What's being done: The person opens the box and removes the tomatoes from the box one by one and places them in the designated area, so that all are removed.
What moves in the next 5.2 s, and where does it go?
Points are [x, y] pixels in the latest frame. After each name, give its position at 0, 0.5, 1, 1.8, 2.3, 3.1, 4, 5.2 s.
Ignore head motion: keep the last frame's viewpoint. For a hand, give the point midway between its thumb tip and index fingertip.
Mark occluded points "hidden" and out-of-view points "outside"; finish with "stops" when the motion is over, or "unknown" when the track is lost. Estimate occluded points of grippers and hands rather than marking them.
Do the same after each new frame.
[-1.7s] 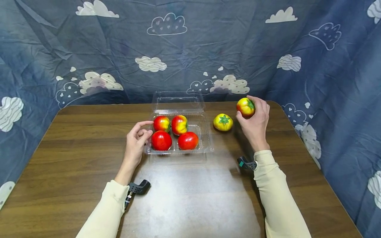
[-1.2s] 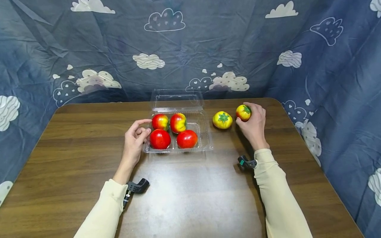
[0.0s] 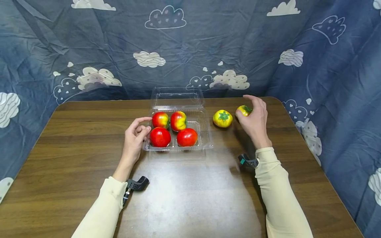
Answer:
red and yellow tomato: [187, 138] [187, 138] [187, 138] [187, 138] [186, 138] [185, 137] [185, 131] [193, 121]
right hand: [245, 104] [229, 106] [214, 113] [196, 127] [191, 136] [190, 134] [188, 130] [192, 121]

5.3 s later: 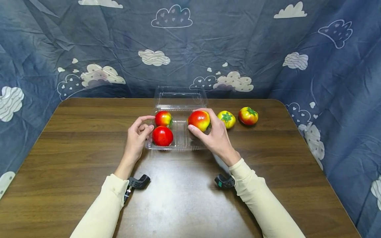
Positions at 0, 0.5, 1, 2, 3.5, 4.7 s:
red and yellow tomato: [199, 121] [203, 119] [203, 119] [223, 104] [277, 111] [269, 118]
right hand: [198, 119] [203, 115] [206, 117] [226, 103] [281, 108] [273, 112]

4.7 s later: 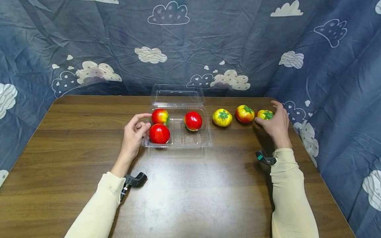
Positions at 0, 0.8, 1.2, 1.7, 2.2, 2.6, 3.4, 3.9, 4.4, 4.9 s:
red and yellow tomato: [193, 121] [193, 121] [193, 121] [193, 121] [193, 121] [193, 121] [192, 123] [190, 120] [191, 116] [199, 113]
right hand: [269, 110] [249, 103] [238, 106] [225, 109] [215, 112] [202, 118] [196, 124] [194, 119] [196, 115] [203, 112]

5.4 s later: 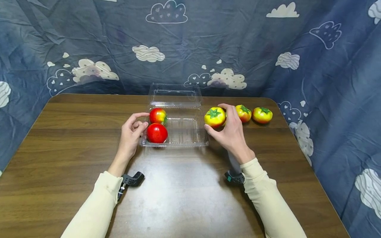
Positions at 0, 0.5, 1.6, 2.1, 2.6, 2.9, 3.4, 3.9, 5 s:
red and yellow tomato: [215, 117] [224, 125] [224, 134] stops
right hand: [217, 116] [227, 124] [226, 131] [227, 127] [227, 121] [223, 118] [207, 112] [190, 109] [162, 129]

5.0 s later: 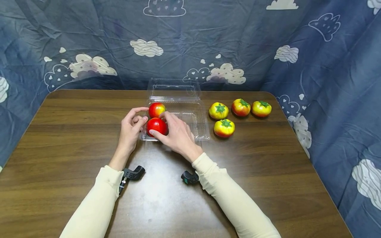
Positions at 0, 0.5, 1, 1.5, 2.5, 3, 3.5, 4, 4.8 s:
red and yellow tomato: [157, 128] [159, 125] [162, 120] [163, 118] [165, 117] [166, 118] [171, 114] stops
right hand: [162, 124] [165, 121] [168, 118] [170, 117] [169, 116] [168, 116] [172, 112] [171, 113] [173, 110]

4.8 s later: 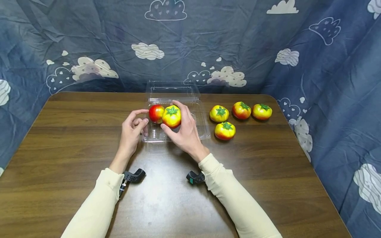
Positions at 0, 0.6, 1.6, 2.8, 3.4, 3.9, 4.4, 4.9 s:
red and yellow tomato: [172, 116] [175, 114] [202, 113] [250, 122] [247, 127] stops
right hand: [173, 113] [176, 113] [204, 111] [251, 119] [248, 124] [251, 120] [250, 118] [226, 110]

